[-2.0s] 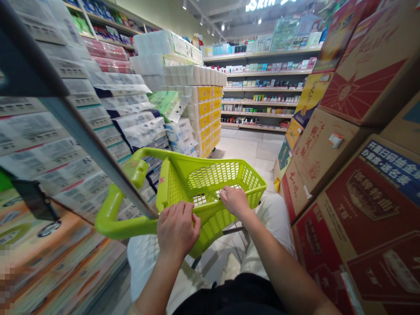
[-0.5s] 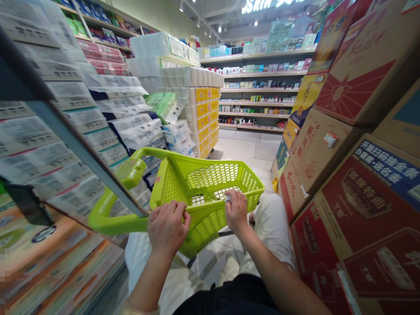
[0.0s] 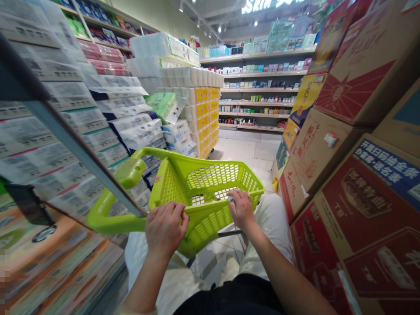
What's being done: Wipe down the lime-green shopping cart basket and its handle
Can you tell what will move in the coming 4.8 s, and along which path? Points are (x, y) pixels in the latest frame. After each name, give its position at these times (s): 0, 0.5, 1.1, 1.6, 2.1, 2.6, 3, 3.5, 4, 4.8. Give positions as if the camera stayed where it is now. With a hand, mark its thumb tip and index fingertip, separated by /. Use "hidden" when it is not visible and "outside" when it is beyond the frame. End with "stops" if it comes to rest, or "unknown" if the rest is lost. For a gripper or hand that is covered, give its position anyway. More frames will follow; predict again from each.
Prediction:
small white wipe: (231, 199) (216, 202) (211, 202) (241, 200) (207, 204) (205, 205) (230, 211) (202, 213) (229, 216) (226, 218)
left hand: (182, 211)/(184, 210) (180, 210)/(182, 210) (174, 207)/(177, 207) (170, 204)/(173, 201) (170, 200)/(170, 201) (197, 214)/(200, 195) (195, 213)/(197, 196) (193, 219)/(194, 200) stops
right hand: (232, 201)/(226, 196) (218, 205)/(212, 199) (212, 205)/(206, 200) (241, 200)/(236, 195) (209, 208)/(203, 199) (208, 209)/(203, 199) (233, 216)/(225, 205) (205, 216)/(200, 204) (231, 222)/(224, 209) (228, 222)/(220, 210)

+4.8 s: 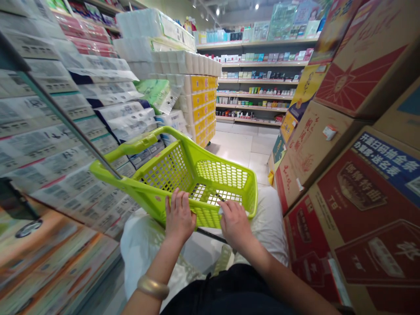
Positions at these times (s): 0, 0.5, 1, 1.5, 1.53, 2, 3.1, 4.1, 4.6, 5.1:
lime-green shopping cart: (190, 178) (190, 177) (190, 177) (190, 179) (190, 178) (189, 178) (189, 179) (188, 178) (190, 178) (200, 176)
small white wipe: (221, 211) (221, 210) (195, 205) (235, 213) (233, 213) (206, 208) (234, 213) (227, 210) (226, 207) (249, 208)
left hand: (190, 211)/(189, 193) (187, 211)/(189, 193) (187, 208)/(188, 194) (190, 211)/(189, 194) (190, 210)/(189, 194) (186, 210)/(187, 193) (190, 211)/(189, 194) (191, 211)/(190, 193) (194, 212)/(195, 194) (201, 208)/(202, 190)
right hand: (223, 215)/(216, 203) (223, 215)/(216, 203) (199, 209)/(195, 198) (237, 219)/(230, 205) (235, 218)/(228, 204) (209, 213)/(203, 201) (236, 218)/(228, 204) (229, 216)/(222, 200) (229, 212)/(222, 199) (251, 212)/(244, 200)

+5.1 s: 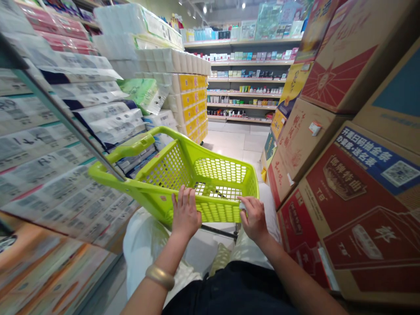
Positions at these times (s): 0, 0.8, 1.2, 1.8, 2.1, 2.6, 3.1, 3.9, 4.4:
lime-green shopping cart: (192, 177) (200, 172) (200, 171) (203, 172) (201, 172) stops
small white wipe: (242, 206) (214, 213) (212, 219) (239, 199) (207, 220) (208, 216) (234, 198) (210, 214) (229, 199)
left hand: (195, 210)/(195, 191) (195, 211)/(194, 188) (208, 222)/(205, 200) (208, 217)/(205, 200) (204, 217)/(199, 201) (200, 217)/(195, 200) stops
right hand: (244, 210)/(237, 198) (218, 222)/(209, 204) (216, 224)/(204, 210) (240, 202)/(232, 190) (211, 221)/(200, 210) (214, 217)/(204, 205) (233, 201)/(227, 190) (214, 215)/(204, 209) (231, 202)/(223, 198)

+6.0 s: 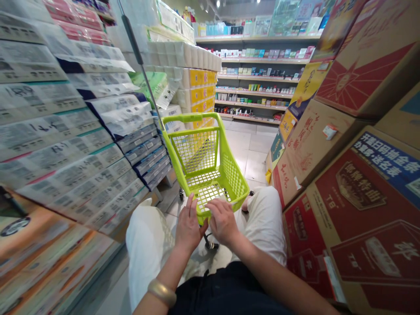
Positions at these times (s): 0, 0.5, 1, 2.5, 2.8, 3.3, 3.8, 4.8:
lime-green shopping cart: (205, 171) (204, 170) (204, 171) (203, 171) (204, 171) (202, 169) (201, 166) (201, 153)
small white wipe: (211, 214) (229, 201) (236, 199) (244, 196) (209, 211) (232, 199) (221, 203) (228, 182)
left hand: (205, 216)/(198, 199) (201, 217)/(195, 199) (200, 218)/(195, 200) (198, 218)/(193, 200) (199, 219)/(192, 200) (196, 219)/(191, 200) (192, 215)/(188, 198) (191, 195)/(190, 189)
right hand: (215, 214)/(206, 205) (229, 205)/(222, 198) (234, 203)/(229, 195) (240, 197)/(240, 193) (207, 216)/(207, 203) (234, 205)/(227, 194) (225, 207)/(215, 198) (231, 186)/(223, 181)

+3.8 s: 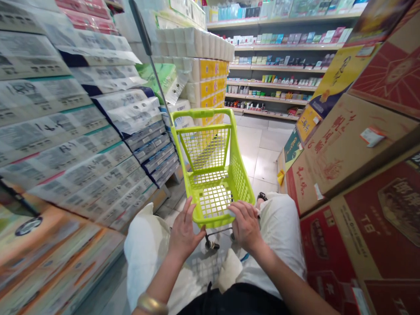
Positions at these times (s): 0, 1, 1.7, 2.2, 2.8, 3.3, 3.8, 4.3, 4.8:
lime-green shopping cart: (211, 170) (211, 154) (217, 153) (216, 161) (214, 166) stops
small white wipe: (232, 213) (240, 188) (236, 191) (235, 197) (235, 196) (238, 210) (239, 198) (244, 187) (241, 188)
left hand: (200, 223)/(196, 205) (200, 200)/(198, 194) (195, 187)/(196, 186) (222, 201)/(224, 205) (223, 216)/(221, 218) (231, 225)/(228, 221) (234, 224)/(229, 219) (236, 226)/(231, 222) (237, 227)/(231, 222)
right hand: (236, 218)/(226, 207) (243, 192)/(234, 186) (237, 197)/(229, 188) (235, 197)/(237, 189) (232, 197)/(236, 186) (236, 205)/(233, 197) (239, 193)/(239, 191) (242, 185)/(243, 184) (239, 189)/(236, 187)

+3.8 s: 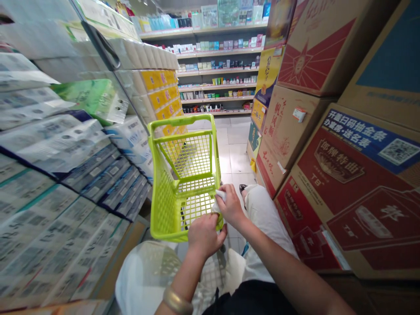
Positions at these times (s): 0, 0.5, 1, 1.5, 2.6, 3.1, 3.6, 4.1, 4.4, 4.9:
small white wipe: (219, 199) (221, 187) (218, 189) (218, 200) (217, 216) (216, 217) (218, 189) (216, 193) (220, 208) (216, 190)
right hand: (218, 195)/(218, 192) (218, 185)/(219, 184) (217, 191)/(213, 190) (217, 198)/(212, 199) (219, 215)/(211, 217) (218, 216)/(210, 217) (215, 189)/(209, 189) (214, 194)/(208, 195) (216, 207)/(210, 206) (214, 192)/(207, 190)

